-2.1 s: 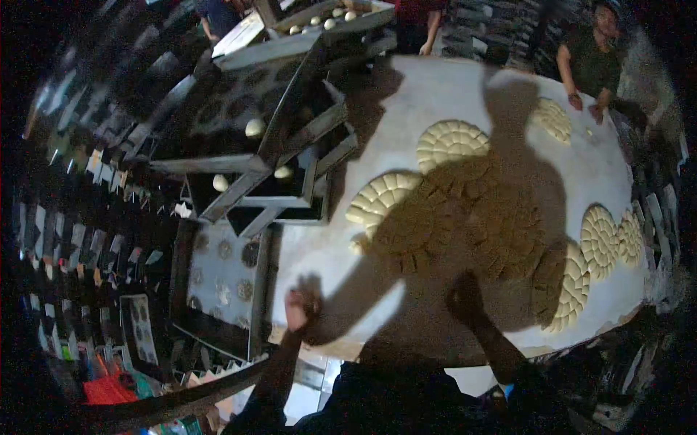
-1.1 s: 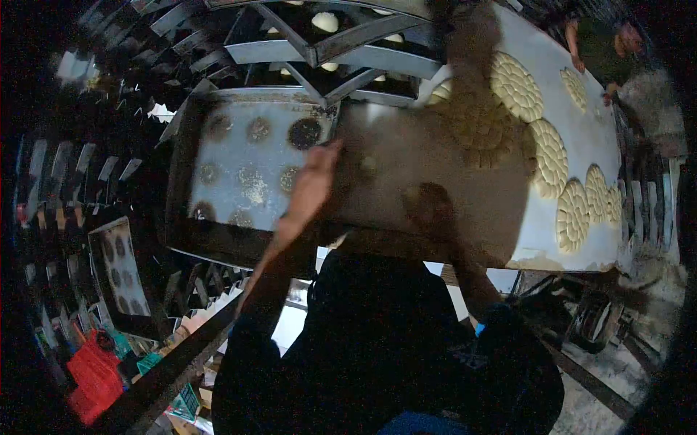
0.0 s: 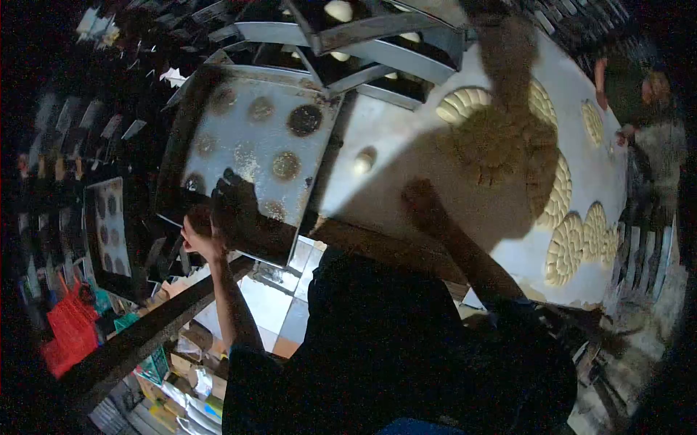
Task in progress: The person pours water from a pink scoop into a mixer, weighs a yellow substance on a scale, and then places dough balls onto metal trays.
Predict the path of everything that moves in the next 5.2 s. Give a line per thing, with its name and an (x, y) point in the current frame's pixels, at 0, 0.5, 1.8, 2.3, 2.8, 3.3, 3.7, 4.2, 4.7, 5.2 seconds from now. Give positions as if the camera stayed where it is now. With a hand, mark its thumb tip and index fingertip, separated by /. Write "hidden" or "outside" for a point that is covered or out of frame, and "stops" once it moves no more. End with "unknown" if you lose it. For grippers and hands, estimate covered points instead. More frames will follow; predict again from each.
round dough ball: hidden (415, 201) (265, 157) (270, 134) outside outside outside stops
left hand: (207, 215)/(189, 213) (370, 199)/(364, 182) (189, 258)/(181, 255) (197, 222)/(191, 222) (204, 225)/(193, 224) (206, 227)/(198, 230) (204, 219)/(195, 222) (209, 223)/(189, 223) (201, 222)/(190, 224) (199, 218)/(185, 223)
right hand: (408, 190)/(409, 185) (424, 204)/(426, 193) (251, 167)/(236, 158) (240, 130)/(231, 120) outside outside (336, 160)/(348, 138) (408, 115)/(408, 98) (376, 178)/(378, 169) (368, 166)/(370, 164)

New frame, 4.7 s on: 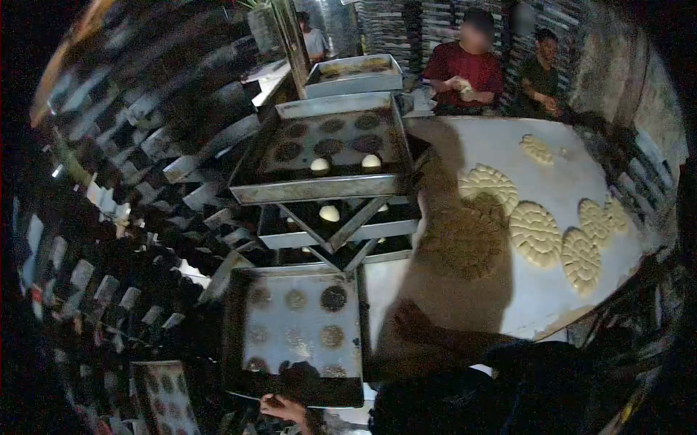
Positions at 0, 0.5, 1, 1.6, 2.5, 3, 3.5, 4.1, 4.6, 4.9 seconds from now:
left hand: (274, 391)/(264, 394) (270, 390)/(257, 395) (417, 347)/(401, 330) (411, 333)/(386, 319) (410, 335)/(398, 322) (403, 326)/(396, 321) (402, 327)/(398, 328) (404, 329)/(400, 326) (445, 320)/(434, 304) (433, 323)/(424, 314)
right hand: (403, 317)/(402, 310) (394, 312)/(394, 310) (423, 334)/(421, 331) (426, 317)/(422, 311) (448, 331)/(441, 326) (411, 319)/(406, 312) (407, 313)/(405, 306) (436, 322)/(431, 310) (462, 310)/(455, 294) (447, 322)/(437, 310)

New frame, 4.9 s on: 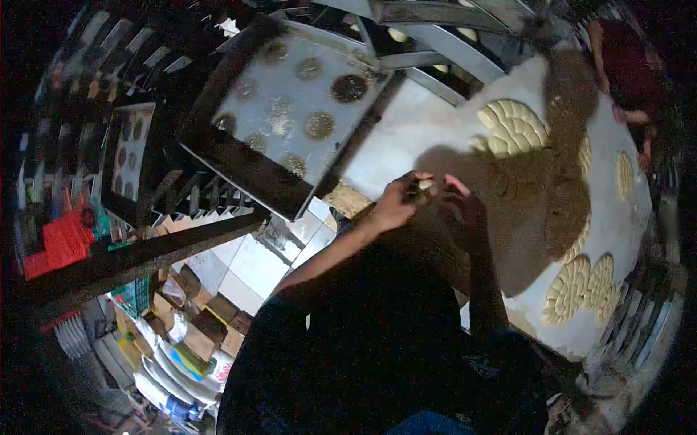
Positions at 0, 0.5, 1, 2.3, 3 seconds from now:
round dough ball: (425, 186) (288, 140) (258, 129) outside outside
left hand: (431, 193)/(430, 175) (216, 166)/(203, 162) (215, 163)/(208, 162) (222, 165)/(208, 160) (451, 136)/(460, 126)
right hand: (445, 205)/(447, 182) (278, 147)/(274, 121) (257, 131)/(245, 122) outside (504, 242)/(508, 244)

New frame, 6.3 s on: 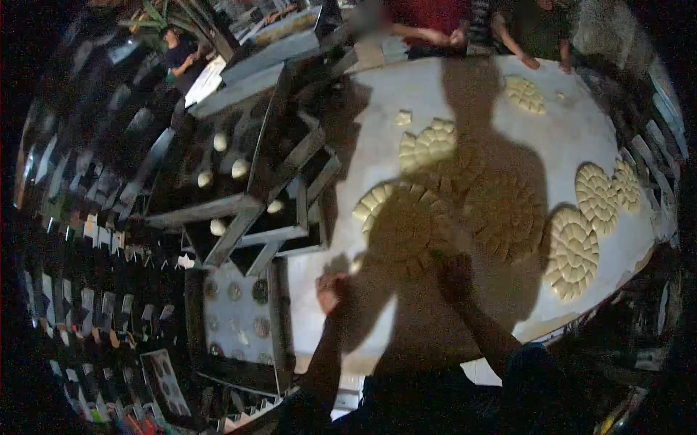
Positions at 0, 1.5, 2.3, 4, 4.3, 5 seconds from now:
small irregular dough piece: (358, 264) (331, 283) (335, 290) stops
left hand: (337, 281)/(341, 281) (290, 359)/(292, 345) (406, 338)/(404, 326) (317, 323)/(316, 314) (342, 332)/(339, 323) (255, 340)/(244, 324)
right hand: (469, 267)/(470, 265) (329, 284)/(326, 277) (401, 319)/(410, 318) (460, 282)/(461, 270) (439, 299)/(440, 292) (336, 337)/(341, 320)

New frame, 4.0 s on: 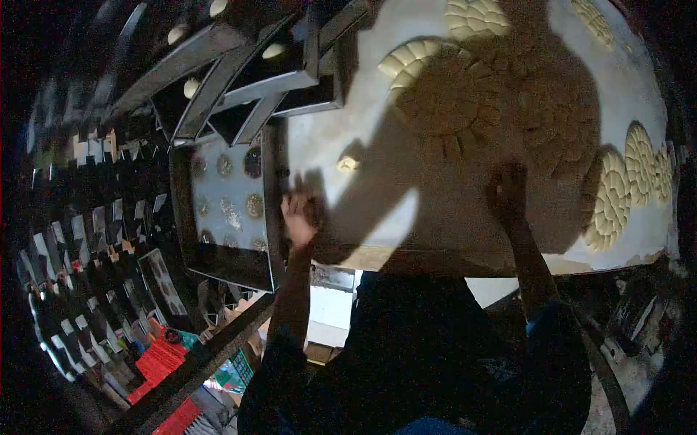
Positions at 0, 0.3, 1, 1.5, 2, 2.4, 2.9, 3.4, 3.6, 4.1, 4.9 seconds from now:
round dough ball: hidden hidden (367, 223) (366, 220) (365, 218) (364, 216) (309, 229) (257, 242) (230, 255) (230, 219) outside
left hand: (321, 203)/(320, 191) (351, 216)/(348, 204) (243, 231)/(230, 211) (229, 261)/(211, 258) (224, 261)/(210, 257) (255, 268)/(240, 262) (367, 212)/(361, 194) (247, 245)/(247, 232) (218, 264)/(215, 249) (205, 272)/(200, 271) (230, 264)/(217, 263)
right hand: (494, 180)/(498, 167) (470, 195)/(474, 186) (343, 224)/(353, 202) (336, 203)/(341, 198) (353, 213)/(357, 202) (351, 227)/(352, 207) (381, 210)/(374, 184) (254, 256)/(236, 238) (225, 262)/(214, 249) (227, 223)/(217, 221) (166, 2)/outside

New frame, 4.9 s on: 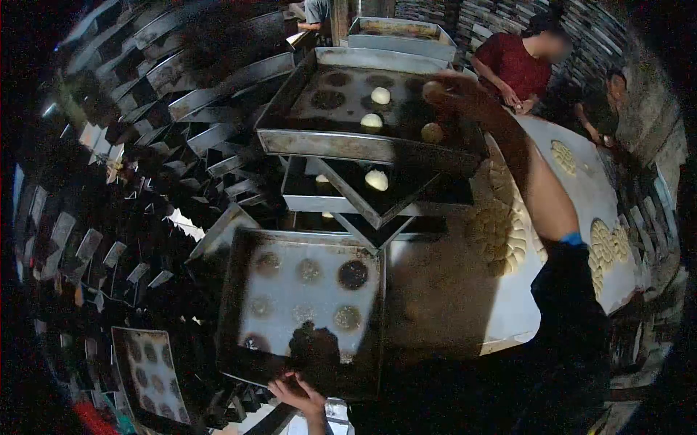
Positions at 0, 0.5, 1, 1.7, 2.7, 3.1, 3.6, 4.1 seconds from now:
round dough ball: (433, 92) (420, 99) hidden hidden hidden hidden hidden hidden
round dough ball: (409, 310) (409, 310) (409, 310) hidden (463, 312) (456, 315) (355, 349) (338, 365)
left hand: (299, 375)/(276, 372) (300, 379)/(273, 375) (299, 374)/(280, 371) (292, 374)/(268, 371) (454, 330)/(446, 317) (461, 315)/(455, 306) (312, 376)/(299, 373) (274, 380)/(267, 380)
right hand: (433, 101)/(427, 81) (438, 94)/(435, 79) (410, 328)/(408, 311) (450, 293)/(454, 282) (470, 317)/(467, 296) (482, 314)/(479, 295) (359, 359)/(346, 344) (342, 367)/(325, 358)

